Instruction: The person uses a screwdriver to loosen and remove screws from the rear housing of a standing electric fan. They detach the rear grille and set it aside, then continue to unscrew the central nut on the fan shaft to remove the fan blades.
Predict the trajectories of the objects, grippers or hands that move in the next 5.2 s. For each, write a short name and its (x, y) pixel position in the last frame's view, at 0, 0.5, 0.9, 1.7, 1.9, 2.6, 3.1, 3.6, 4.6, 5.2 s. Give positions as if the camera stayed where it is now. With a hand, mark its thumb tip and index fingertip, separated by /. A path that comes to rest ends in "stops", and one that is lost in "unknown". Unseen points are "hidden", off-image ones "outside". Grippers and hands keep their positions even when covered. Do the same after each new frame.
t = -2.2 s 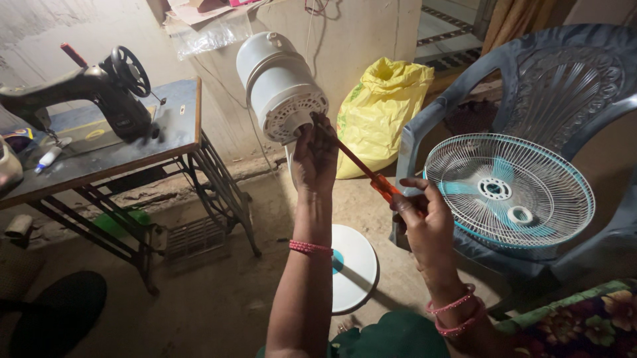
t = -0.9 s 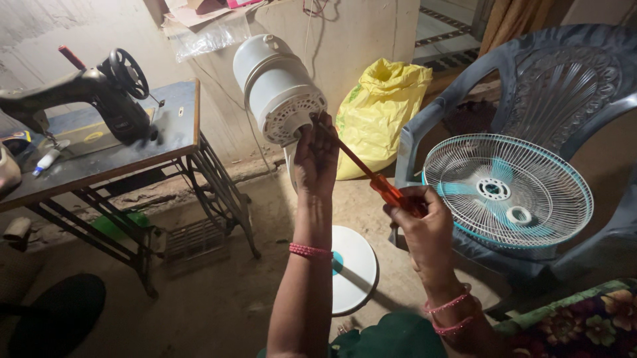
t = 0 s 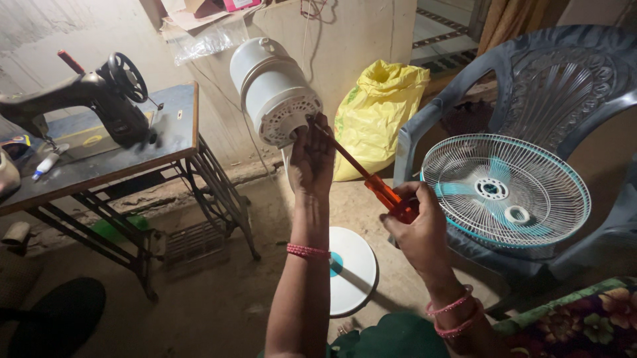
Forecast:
orange-handled screwdriver: (366, 176) (366, 176) (367, 176) (363, 177) (362, 179) (359, 189) (360, 183) (359, 186) stops
left hand: (299, 131)/(305, 123) (299, 132)/(309, 120) (299, 132)/(306, 130) (297, 132)/(310, 120) (305, 131)/(309, 121) (321, 131)/(320, 126) (327, 137)/(327, 128) (329, 143)/(326, 135) (320, 142)/(318, 129) (318, 138)/(322, 123)
right hand: (381, 214)/(396, 192) (378, 216)/(396, 192) (386, 201)/(393, 191) (381, 208)/(386, 187) (377, 216)/(382, 192) (392, 203)/(376, 210) (376, 210)/(379, 192) (370, 213)/(379, 195) (366, 207)/(356, 201) (367, 201)/(357, 198)

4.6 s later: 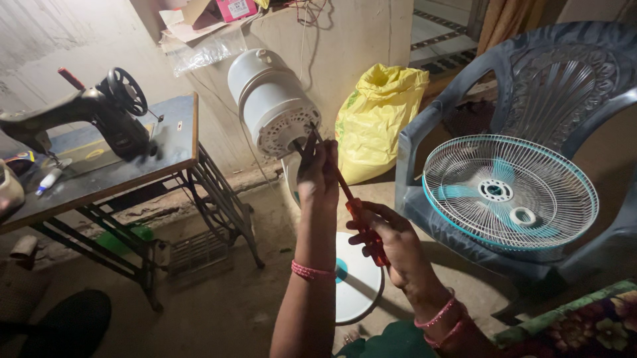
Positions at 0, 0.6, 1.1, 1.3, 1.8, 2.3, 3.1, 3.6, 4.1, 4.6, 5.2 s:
orange-handled screwdriver: (351, 201) (355, 198) (328, 214) (311, 231) (272, 200) (275, 192) (271, 194) stops
small metal screw: (313, 124) (313, 124) (308, 117) (306, 114) (302, 106) stops
left hand: (319, 151)/(317, 138) (316, 148)/(320, 133) (320, 165)/(321, 152) (315, 182)/(325, 176) (264, 146)/(245, 138) stops
right hand: (366, 215)/(355, 209) (367, 209)/(357, 207) (351, 196)/(351, 189) (331, 160)/(335, 151) (314, 137)/(316, 127) (313, 138)/(315, 133) (315, 137)/(315, 131) (315, 136)/(314, 130) (312, 132)/(312, 127) (313, 133)/(312, 129) (314, 136)/(317, 128)

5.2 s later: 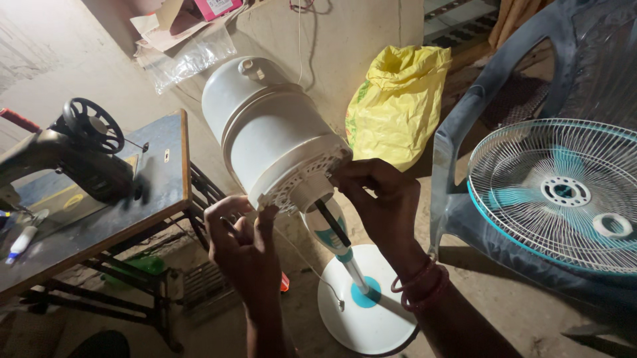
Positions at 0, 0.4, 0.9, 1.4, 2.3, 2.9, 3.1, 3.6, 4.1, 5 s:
orange-handled screwdriver: (284, 282) (284, 279) (285, 278) (285, 280) (284, 280) (286, 273) (287, 269) (252, 251) (200, 224) hidden
white standing fan with motor housing: (278, 138) (278, 137) (278, 137) (277, 138) (276, 137) (278, 139) (278, 138) (278, 137) (277, 131) (268, 116)
small metal screw: (329, 174) (329, 172) (329, 173) (330, 172) (328, 171) (332, 171) (333, 171) (333, 171) (327, 167) (313, 147)
left hand: (270, 204)/(243, 205) (272, 206)/(242, 204) (271, 204)/(243, 205) (269, 207)/(242, 204) (270, 206)/(240, 205) (269, 209)/(243, 208) (268, 211)/(241, 210) (282, 190)/(242, 169) (301, 147)/(276, 115) (270, 108)/(253, 88)
right hand: (338, 182)/(343, 171) (340, 184)/(338, 171) (340, 187)/(337, 171) (337, 182)/(344, 176) (334, 180)/(337, 166) (337, 180)/(342, 163) (338, 177)/(343, 165) (340, 177)/(345, 166) (335, 173)/(340, 163) (324, 161)/(323, 148)

